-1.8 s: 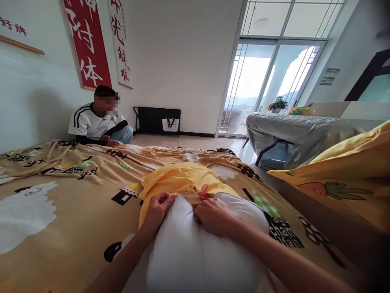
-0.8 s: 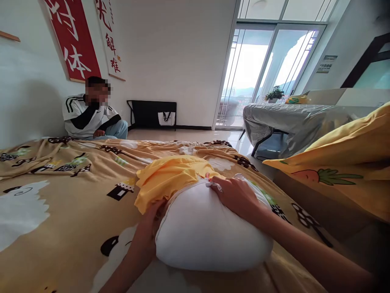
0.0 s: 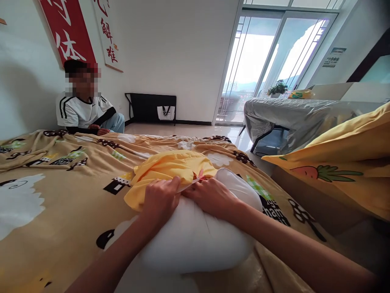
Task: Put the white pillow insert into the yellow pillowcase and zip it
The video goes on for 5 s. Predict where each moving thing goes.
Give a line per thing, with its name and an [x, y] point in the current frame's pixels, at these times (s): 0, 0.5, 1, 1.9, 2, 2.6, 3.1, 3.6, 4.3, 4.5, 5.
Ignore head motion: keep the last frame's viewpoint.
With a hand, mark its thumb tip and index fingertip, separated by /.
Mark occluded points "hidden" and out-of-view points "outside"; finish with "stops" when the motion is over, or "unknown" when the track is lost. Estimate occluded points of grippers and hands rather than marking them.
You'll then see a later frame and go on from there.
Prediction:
white pillow insert: [201, 226] [206, 217] [213, 215] [217, 217] [215, 215] [223, 214] [219, 209] [217, 205] [208, 209] [207, 212] [207, 224]
left hand: [175, 188]/[176, 187] [165, 212]/[160, 200] [180, 189]/[174, 202] [171, 214]/[174, 212] [160, 226]/[165, 207] [176, 199]/[178, 194] [172, 203]/[170, 203] [168, 186]/[167, 196] [171, 190]/[167, 190] [168, 191]/[168, 194] [177, 189]/[176, 194]
right hand: [193, 194]/[184, 193] [199, 179]/[191, 179] [216, 181]/[205, 176] [210, 189]/[203, 181] [212, 188]/[205, 179] [219, 184]/[211, 173] [212, 182]/[204, 171] [206, 178]/[201, 169] [193, 184]/[191, 179] [189, 189]/[188, 184] [186, 200]/[185, 201]

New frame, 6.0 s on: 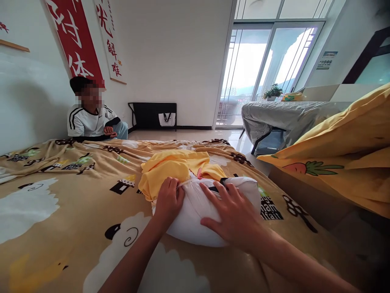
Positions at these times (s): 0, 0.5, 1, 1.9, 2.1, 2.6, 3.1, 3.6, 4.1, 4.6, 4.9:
white pillow insert: [201, 210] [199, 212] [197, 208] [209, 194] [210, 192] [208, 192] [211, 189] [210, 190] [204, 196] [201, 199] [204, 200]
yellow pillowcase: [174, 168] [174, 168] [171, 169] [185, 152] [184, 153] [181, 153] [183, 149] [182, 150] [173, 163] [167, 167] [168, 168]
left hand: [178, 186]/[180, 187] [177, 185]/[178, 190] [149, 212]/[149, 199] [175, 174]/[174, 179] [178, 176]/[177, 179] [171, 180]/[171, 181] [182, 177]/[178, 172] [183, 175]/[180, 178] [171, 187]/[170, 195] [171, 187]/[172, 189] [173, 192]/[175, 193]
right hand: [201, 214]/[201, 183] [185, 203]/[186, 198] [192, 197]/[194, 190] [215, 197]/[211, 174] [215, 191]/[211, 170] [212, 188]/[208, 168] [212, 181]/[211, 164] [206, 183]/[204, 164] [188, 195]/[188, 179] [180, 208]/[176, 191] [179, 214]/[180, 197]

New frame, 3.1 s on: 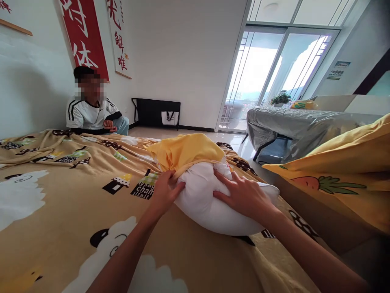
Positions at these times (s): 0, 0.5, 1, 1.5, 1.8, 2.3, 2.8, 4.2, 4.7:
white pillow insert: [213, 200] [213, 202] [205, 208] [202, 212] [205, 212] [216, 221] [186, 206] [170, 233] [160, 221]
yellow pillowcase: [186, 152] [185, 154] [173, 167] [166, 170] [167, 172] [167, 175] [161, 164] [149, 180] [137, 174]
left hand: [181, 183]/[177, 177] [183, 182]/[180, 184] [168, 194]/[167, 203] [168, 194]/[170, 196] [170, 201]/[172, 202] [173, 211]/[171, 210] [172, 195]/[175, 200] [161, 197]/[160, 202] [146, 188]/[145, 195]
right hand: [215, 191]/[214, 171] [208, 192]/[207, 171] [187, 205]/[188, 187] [176, 220]/[174, 198] [174, 226]/[177, 206] [248, 224]/[273, 197] [165, 240]/[163, 239] [165, 197]/[168, 205] [171, 239]/[182, 199]

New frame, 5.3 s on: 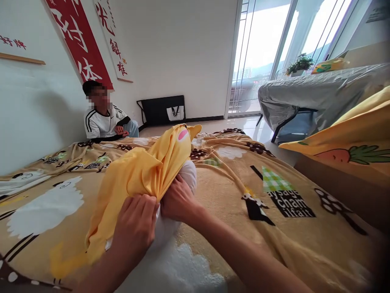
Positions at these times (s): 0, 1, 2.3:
white pillow insert: [171, 203] [195, 169] [213, 158]
yellow pillowcase: [143, 177] [205, 136] [193, 144]
left hand: [155, 203]/[156, 205] [164, 158]/[166, 156] [174, 165]/[179, 168]
right hand: [157, 198]/[156, 190] [176, 162]/[178, 156] [166, 167]/[166, 165]

